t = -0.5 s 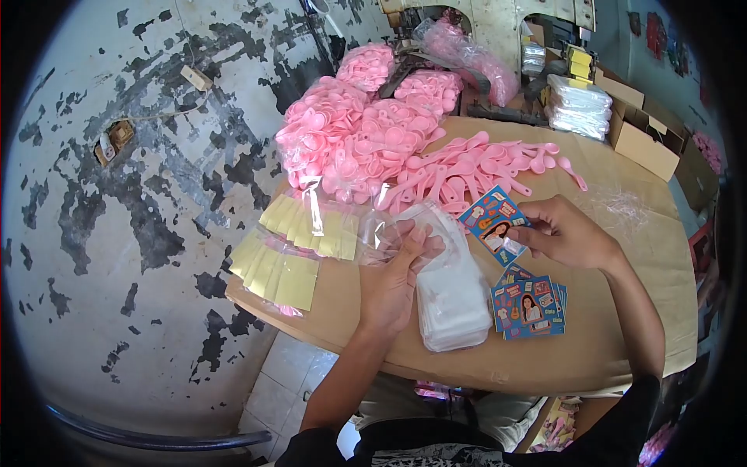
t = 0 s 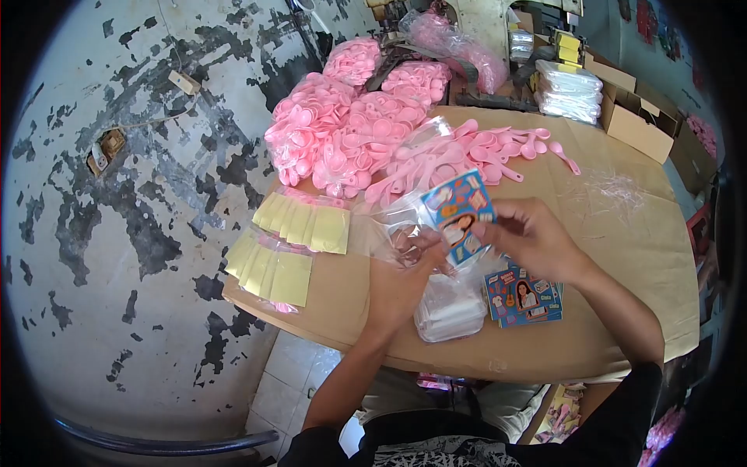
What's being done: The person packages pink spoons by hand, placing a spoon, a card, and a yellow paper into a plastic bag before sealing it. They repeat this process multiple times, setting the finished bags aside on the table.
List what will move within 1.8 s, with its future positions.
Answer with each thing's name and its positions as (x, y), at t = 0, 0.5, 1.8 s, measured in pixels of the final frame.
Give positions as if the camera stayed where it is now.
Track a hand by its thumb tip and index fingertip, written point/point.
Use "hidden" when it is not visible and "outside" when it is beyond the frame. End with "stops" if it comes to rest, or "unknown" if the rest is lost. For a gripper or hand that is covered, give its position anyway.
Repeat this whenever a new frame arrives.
blue picture card: (460, 216) (474, 205) (437, 252)
clear plastic bag: (397, 222) (354, 249) (395, 266)
left hand: (444, 241)/(437, 230) (371, 232)/(382, 216) (464, 271)/(463, 242)
right hand: (478, 233)/(466, 229) (489, 214)/(483, 201) (464, 258)/(456, 247)

